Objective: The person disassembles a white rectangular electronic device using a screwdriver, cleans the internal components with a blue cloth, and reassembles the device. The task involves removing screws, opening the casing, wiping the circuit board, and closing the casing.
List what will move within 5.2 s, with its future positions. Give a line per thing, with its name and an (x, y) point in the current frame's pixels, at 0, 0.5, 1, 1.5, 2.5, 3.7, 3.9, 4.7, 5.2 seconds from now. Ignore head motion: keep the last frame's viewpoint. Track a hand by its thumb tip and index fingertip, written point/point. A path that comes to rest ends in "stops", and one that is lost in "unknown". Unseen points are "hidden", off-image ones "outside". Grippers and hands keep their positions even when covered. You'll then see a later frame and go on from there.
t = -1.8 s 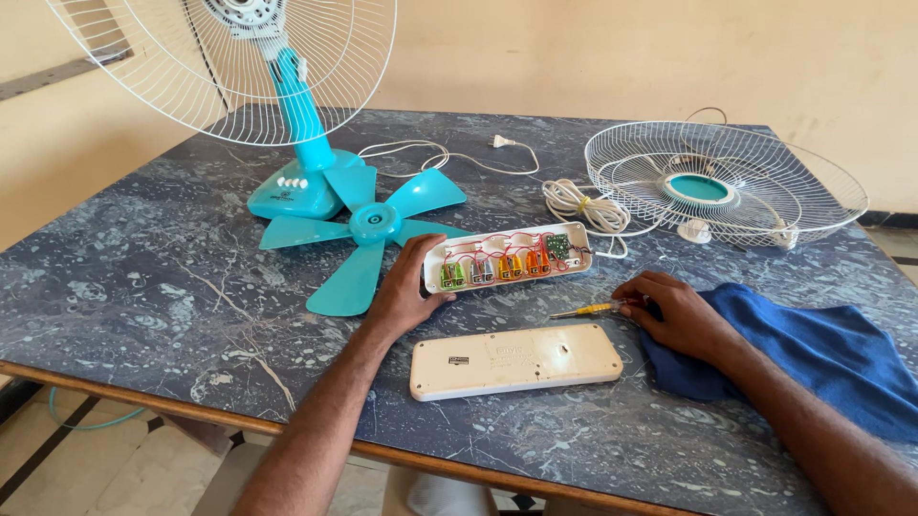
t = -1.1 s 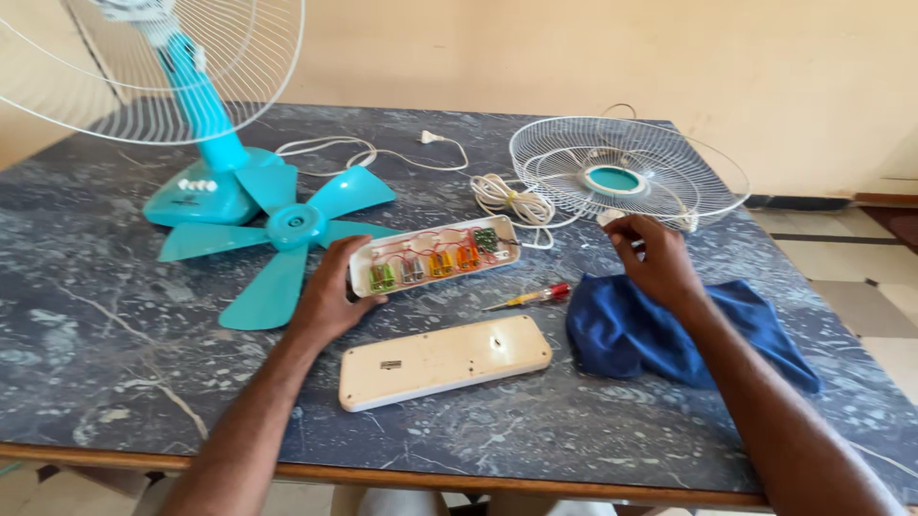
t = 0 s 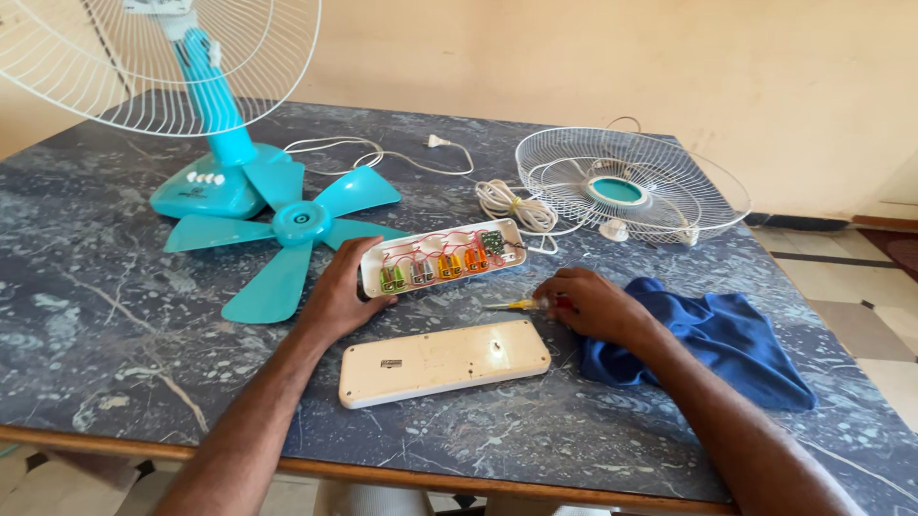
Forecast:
red and yellow screwdriver: (531, 304) (604, 272) (580, 258) stops
blue cloth: (703, 341) (703, 341) (680, 351) (560, 373) (387, 386) (483, 347) (483, 344) (636, 307) (637, 306)
right hand: (549, 312)/(537, 296) (620, 286)/(618, 269) (636, 307)/(656, 295) (544, 264)/(559, 248) (391, 320)/(380, 298) (411, 322)/(388, 299) (404, 319)/(377, 293) (771, 218)/(787, 211) (529, 235)/(539, 219)

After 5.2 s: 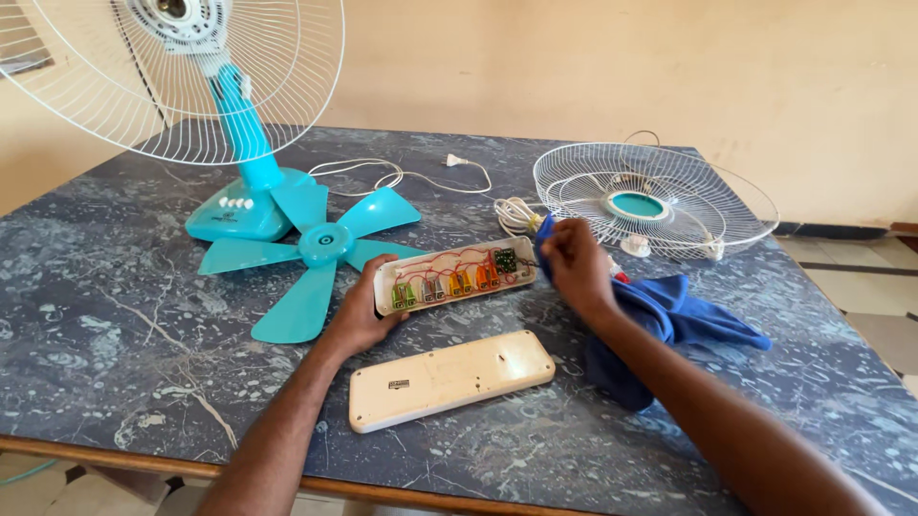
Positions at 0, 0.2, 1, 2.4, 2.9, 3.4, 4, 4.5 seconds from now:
blue cloth: (657, 322) (648, 313) (635, 311) (631, 294) (627, 293) stops
right hand: (547, 247)/(557, 231) (532, 261)/(530, 239) (546, 247)/(548, 227) (537, 266)/(530, 253) (582, 234)/(591, 218) (531, 279)/(510, 248) (534, 266)/(515, 230) (603, 216)/(601, 198)

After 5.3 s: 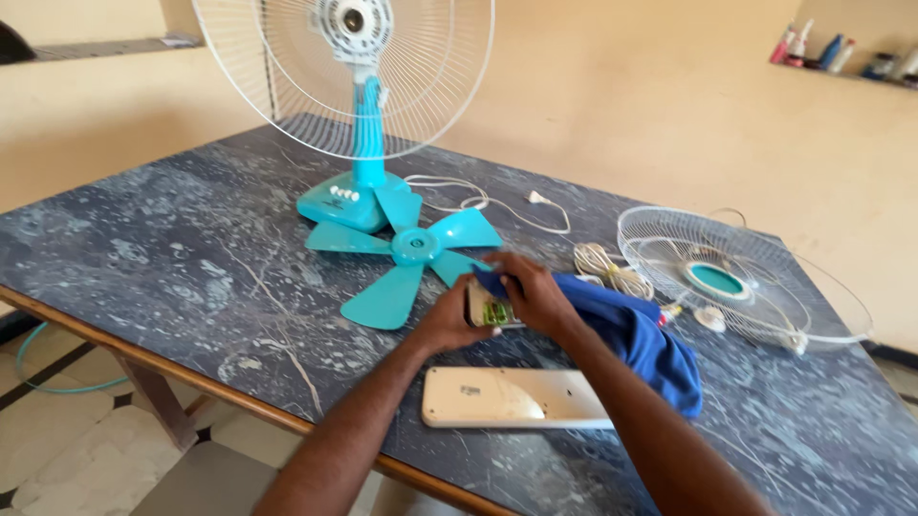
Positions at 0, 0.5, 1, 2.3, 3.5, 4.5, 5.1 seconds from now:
white power strip body with wiring: (509, 307) (504, 311) (515, 310) (513, 312) (535, 306) (540, 305) (548, 311)
blue cloth: (624, 330) (617, 347) (621, 346) (567, 332) (816, 398) (750, 407) (750, 407)
right hand: (504, 278)/(486, 256) (504, 292)/(480, 272) (522, 274)/(504, 259) (523, 282)/(512, 279) outside (623, 389)/(607, 342) (609, 422)/(580, 341)

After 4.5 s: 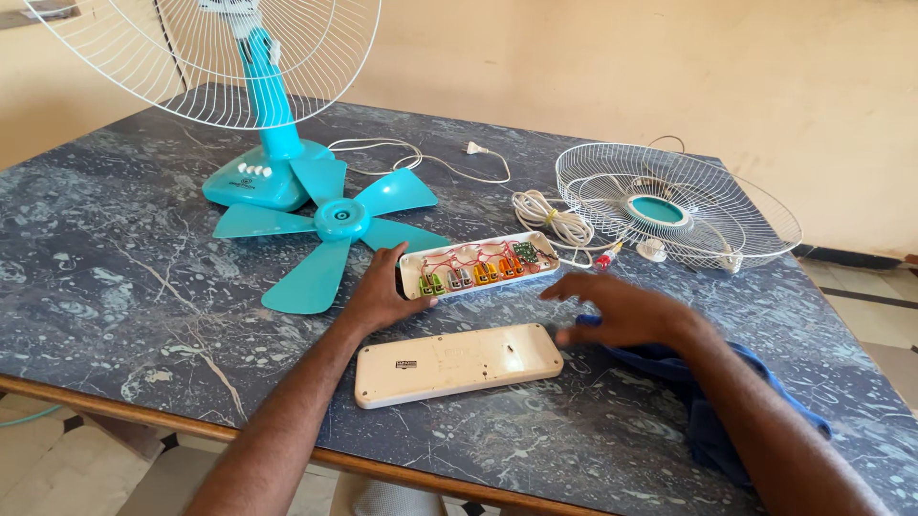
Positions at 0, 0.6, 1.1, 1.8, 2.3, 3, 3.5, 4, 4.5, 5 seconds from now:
white power strip body with wiring: (478, 267) (486, 271) (490, 317) stops
cream power strip back cover: (459, 363) (462, 356) (499, 285) (487, 278) (488, 276) (488, 292) stops
left hand: (435, 305)/(405, 244) (439, 312)/(416, 260) (432, 346)/(426, 290) (415, 351)/(392, 273) (427, 356)/(389, 275) (421, 351)/(398, 292) stops
right hand: (560, 342)/(544, 295) (547, 377)/(515, 299) (571, 327)/(556, 258) (561, 285)/(535, 220) (562, 291)/(528, 243) (557, 299)/(522, 249) (555, 300)/(525, 250) stops

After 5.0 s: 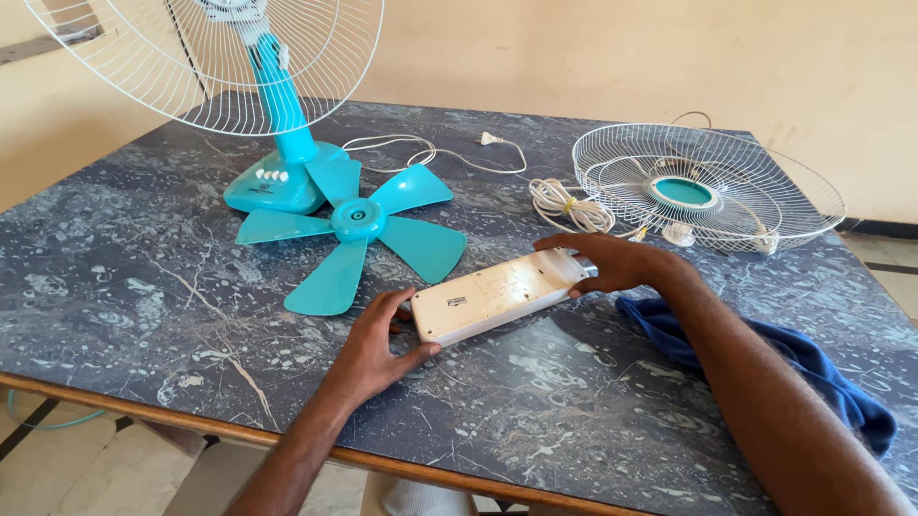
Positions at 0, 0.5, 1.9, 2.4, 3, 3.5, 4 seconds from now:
right hand: (570, 301)/(535, 244) (571, 302)/(539, 244) (565, 286)/(530, 238) (563, 290)/(527, 243) (567, 309)/(533, 250) (564, 311)/(531, 251) (610, 280)/(589, 222)

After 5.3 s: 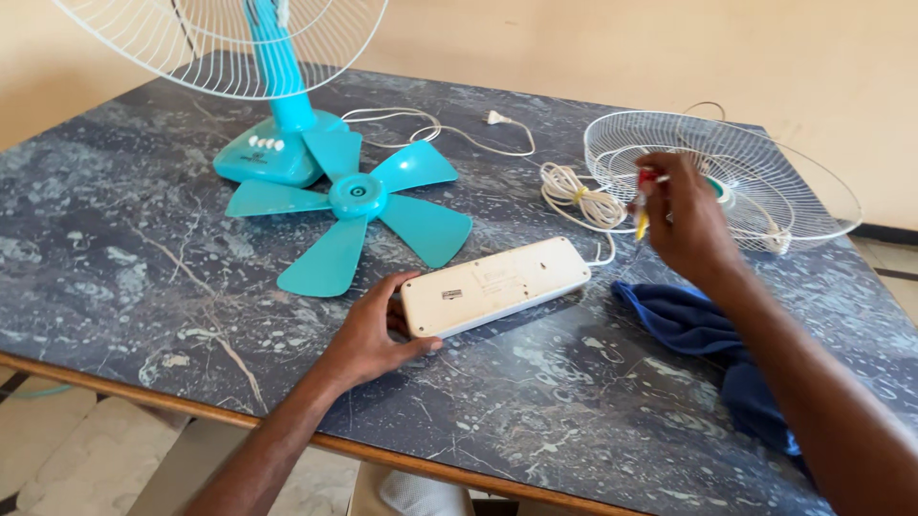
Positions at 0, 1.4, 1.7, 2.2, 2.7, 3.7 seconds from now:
red and yellow screwdriver: (643, 212) (610, 239) (656, 249) (655, 234) (631, 242) (615, 243)
left hand: (440, 347)/(417, 275) (538, 273)/(520, 253) (532, 276)/(529, 246) (556, 295)/(539, 244) (561, 311)/(557, 240) (561, 312)/(559, 238)
right hand: (645, 187)/(640, 169) (585, 253)/(583, 199) (643, 212)/(635, 197) (645, 225)/(658, 208) (622, 239)/(639, 228) (608, 250)/(620, 239)

